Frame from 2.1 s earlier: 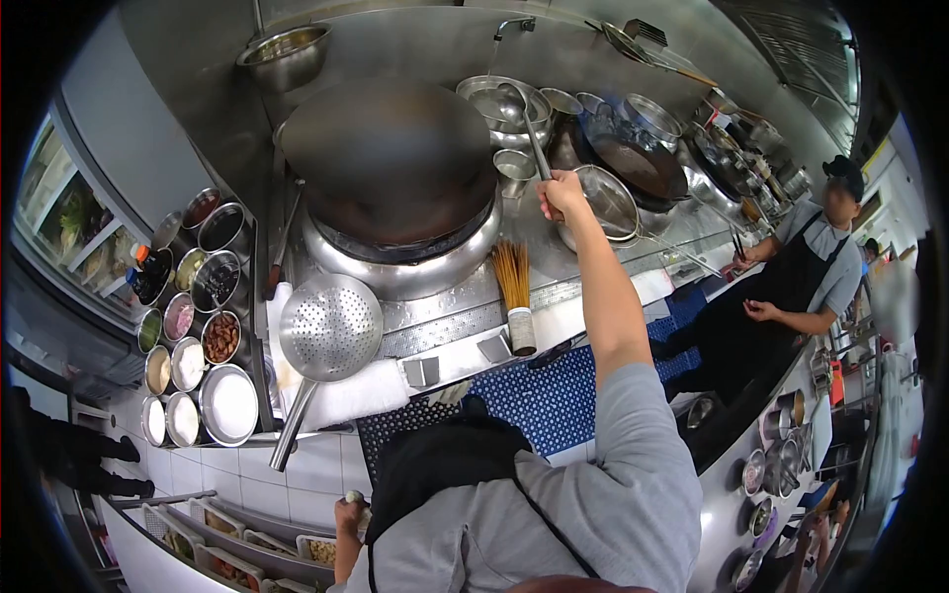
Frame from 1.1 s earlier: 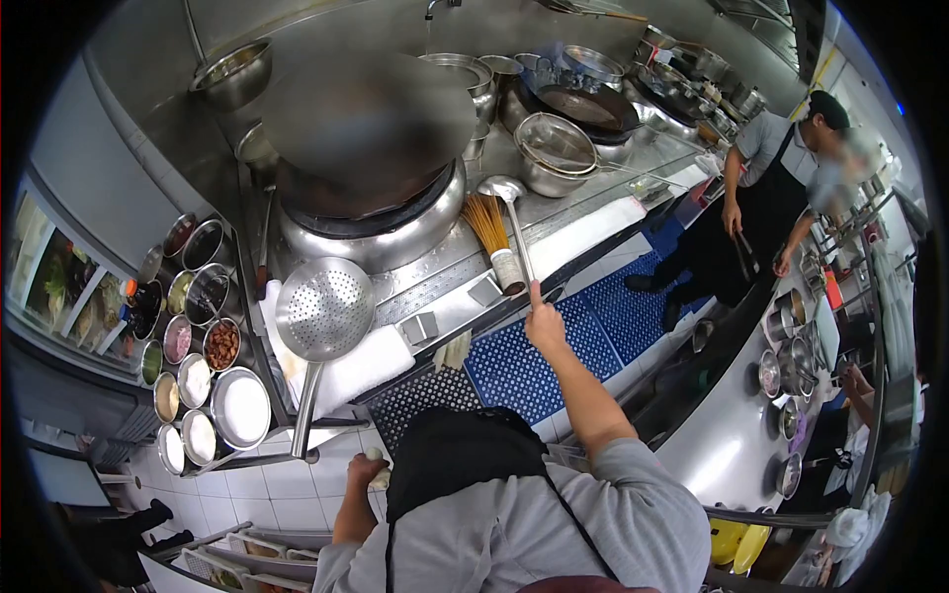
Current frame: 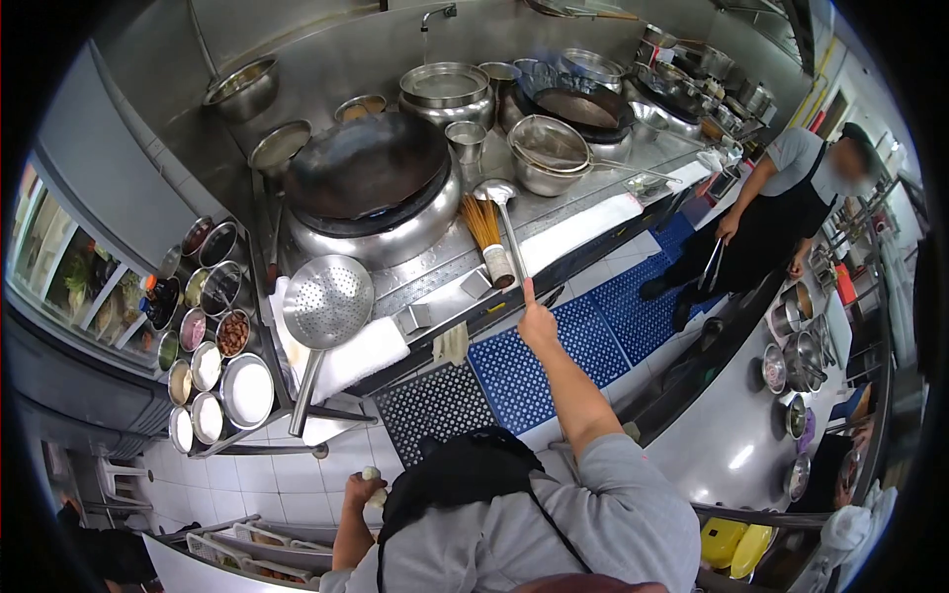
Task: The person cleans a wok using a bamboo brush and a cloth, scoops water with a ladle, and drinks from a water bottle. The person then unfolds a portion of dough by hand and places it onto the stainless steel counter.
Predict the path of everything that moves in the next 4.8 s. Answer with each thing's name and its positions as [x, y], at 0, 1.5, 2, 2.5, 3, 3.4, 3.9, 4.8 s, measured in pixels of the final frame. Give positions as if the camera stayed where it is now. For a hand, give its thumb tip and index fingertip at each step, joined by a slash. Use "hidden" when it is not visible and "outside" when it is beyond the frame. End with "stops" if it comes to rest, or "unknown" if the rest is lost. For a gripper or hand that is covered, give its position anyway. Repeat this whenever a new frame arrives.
steel ladle with wooden handle: [512, 237] [515, 245] [513, 243] [509, 236] [508, 235] [506, 234] [510, 239] [514, 256]
pale yellow cloth: [374, 485] hidden hidden [352, 479] [351, 464] [362, 475] [352, 455] [458, 291]
left hand: [384, 490]/[371, 485] [357, 446]/[347, 441] [358, 450]/[347, 448] [360, 481]/[346, 475] [354, 465]/[344, 459] [367, 475]/[352, 470] [359, 457]/[340, 448] [470, 304]/[454, 271]
right hand: [528, 318]/[534, 279] [520, 310]/[531, 296] [522, 310]/[530, 299] [519, 314]/[529, 296] [518, 315]/[528, 295] [517, 315]/[527, 295] [516, 314]/[529, 294] [547, 438]/[553, 432]

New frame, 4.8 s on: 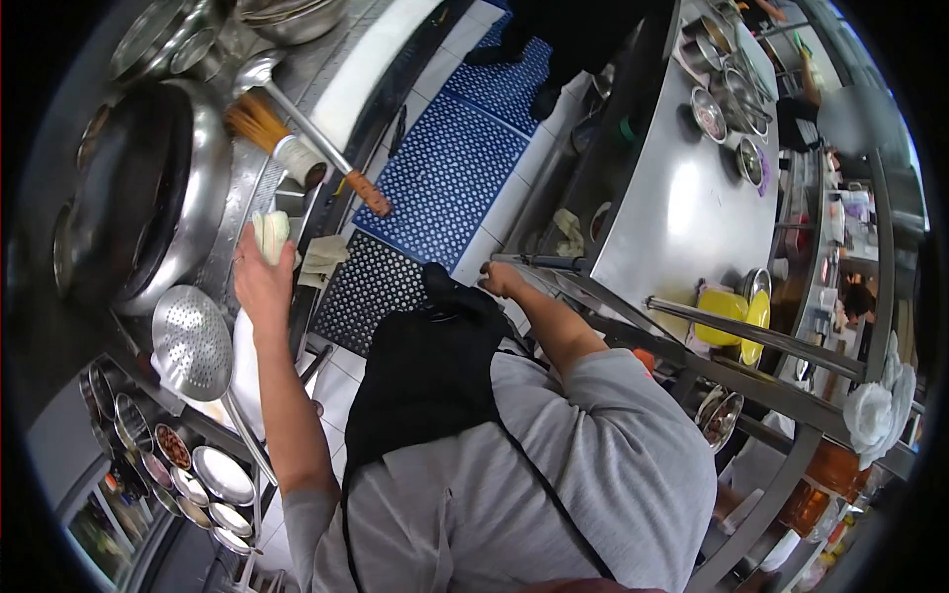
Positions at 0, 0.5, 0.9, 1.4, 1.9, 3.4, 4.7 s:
black water bottle with teal base: hidden hidden [643, 121] [643, 121] [652, 118] [293, 443] [266, 533]
left hand: [291, 244]/[248, 224] [375, 282]/[363, 256] [388, 358]/[391, 348] [422, 365]/[409, 350] [424, 338]/[408, 335] [282, 469]/[248, 460] [247, 553]/[226, 542]
right hand: [482, 283]/[484, 271] [475, 257]/[479, 246] [497, 230]/[503, 228] [617, 132]/[630, 146] [648, 103]/[660, 116] [336, 436]/[295, 374] [313, 504]/[258, 458]

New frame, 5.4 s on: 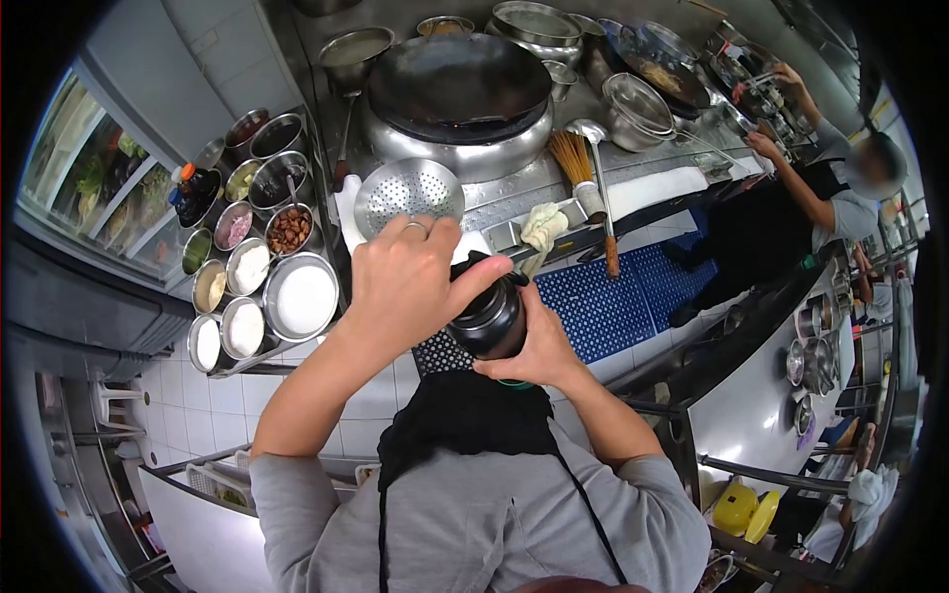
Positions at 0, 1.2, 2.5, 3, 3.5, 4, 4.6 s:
black water bottle with teal base: [489, 316] [531, 337] [861, 378] [891, 384] [893, 382] [887, 330] [897, 317]
left hand: [492, 268]/[449, 251] [472, 205]/[479, 217] [400, 385]/[396, 386] [411, 380]/[408, 379] unknown
right hand: [485, 362]/[507, 284] [502, 387]/[535, 301] unknown

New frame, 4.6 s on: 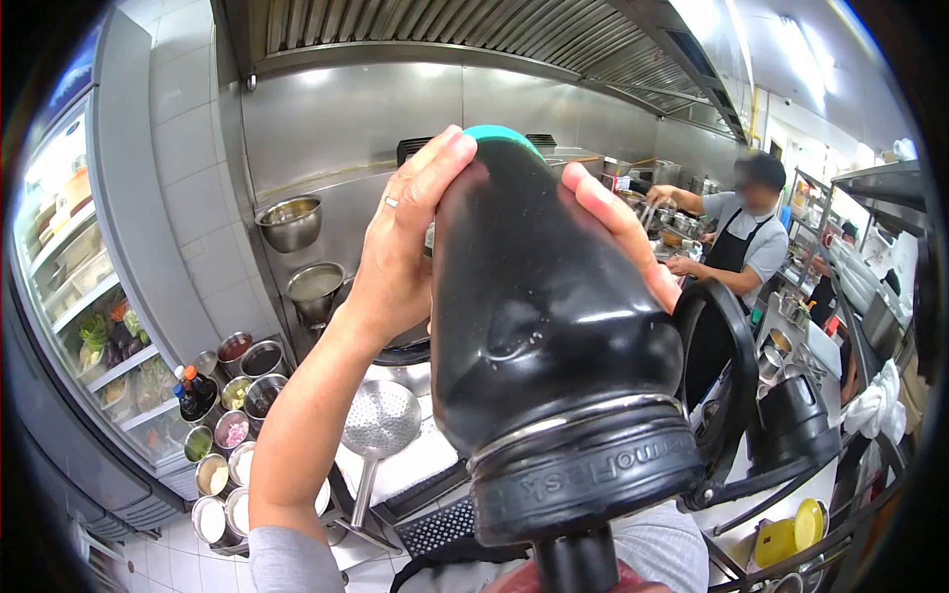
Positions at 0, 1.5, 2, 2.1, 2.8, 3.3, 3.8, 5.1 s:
black water bottle with teal base: [556, 334] [484, 452] [473, 433] [478, 426] [502, 372] [512, 349] [518, 336] [499, 478]
left hand: [481, 228]/[467, 150] [423, 555]/[423, 553] [459, 443]/[402, 380] [459, 431]/[399, 368] [469, 327]/[401, 248] [469, 283]/[406, 197] [470, 253]/[416, 165] [446, 451]/[448, 439]
right hand: [570, 236]/[534, 159] [462, 484]/[487, 434] [475, 392]/[464, 353] [468, 385]/[466, 340] [502, 271]/[483, 205] [508, 243]/[486, 174] [516, 229]/[490, 159] [487, 503]/[512, 463]

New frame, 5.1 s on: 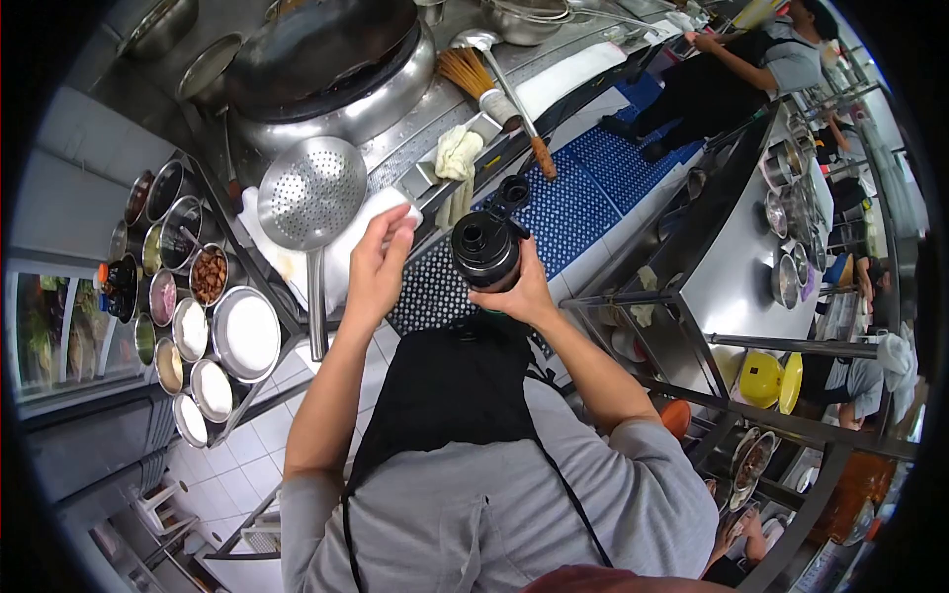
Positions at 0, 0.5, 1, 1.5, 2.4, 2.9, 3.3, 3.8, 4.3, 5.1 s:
black water bottle with teal base: [486, 256] [473, 251] [469, 243] [474, 253] [490, 270] [536, 276] [618, 245] [656, 214] [714, 225] [706, 231]
left hand: [406, 230]/[407, 209] [479, 194]/[470, 174] [441, 231]/[418, 218] [466, 256]/[456, 220] [453, 218]/[437, 224] [521, 229]/[515, 211] [471, 292]/[465, 293] [464, 313]/[460, 313] [481, 298]/[476, 300] [480, 308]/[479, 303]
right hand: [475, 295]/[502, 232] [466, 293]/[484, 227] [459, 291]/[480, 224] [464, 302]/[486, 233] [497, 326]/[494, 243] [554, 325]/[556, 253] [619, 236]/[647, 221] [670, 184]/[686, 204] [717, 199]/[735, 219] [712, 208]/[723, 236]

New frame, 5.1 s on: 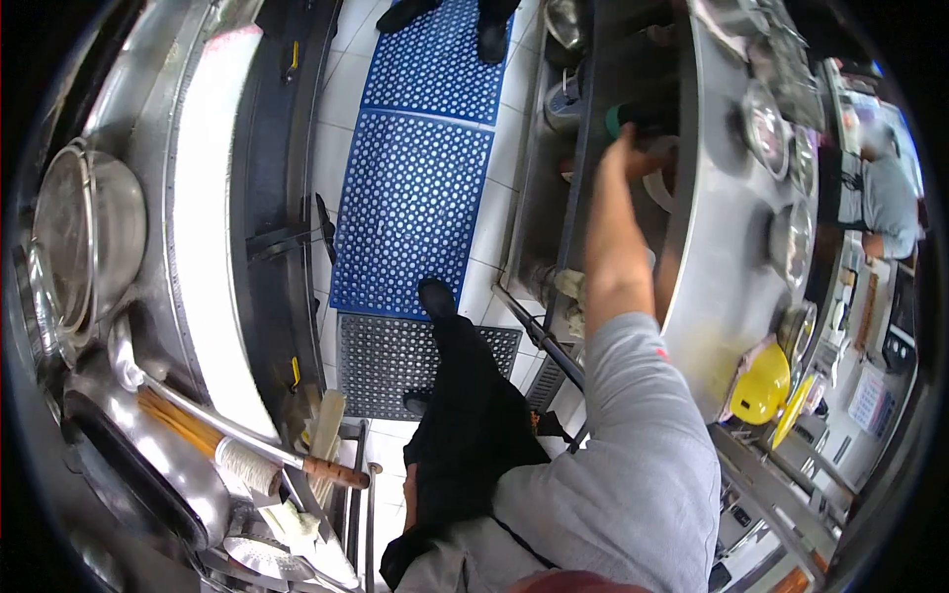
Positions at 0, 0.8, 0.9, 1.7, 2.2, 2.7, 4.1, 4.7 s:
steel ladle with wooden handle: [220, 425] [220, 425] [220, 425] [220, 425] [220, 425] [220, 425] [139, 409] hidden
left hand: [423, 467]/[419, 460] [403, 506]/[398, 500] [401, 507]/[397, 502] [393, 505]/[388, 499] [397, 509]/[392, 504] [407, 525]/[404, 519] [397, 520]/[396, 515] [409, 525]/[406, 521]
right hand: [630, 123]/[667, 158] [475, 440]/[476, 419] [500, 425]/[507, 406] [465, 455]/[460, 438] [482, 450]/[478, 436] [470, 441]/[462, 425] [251, 517]/[255, 512] unknown

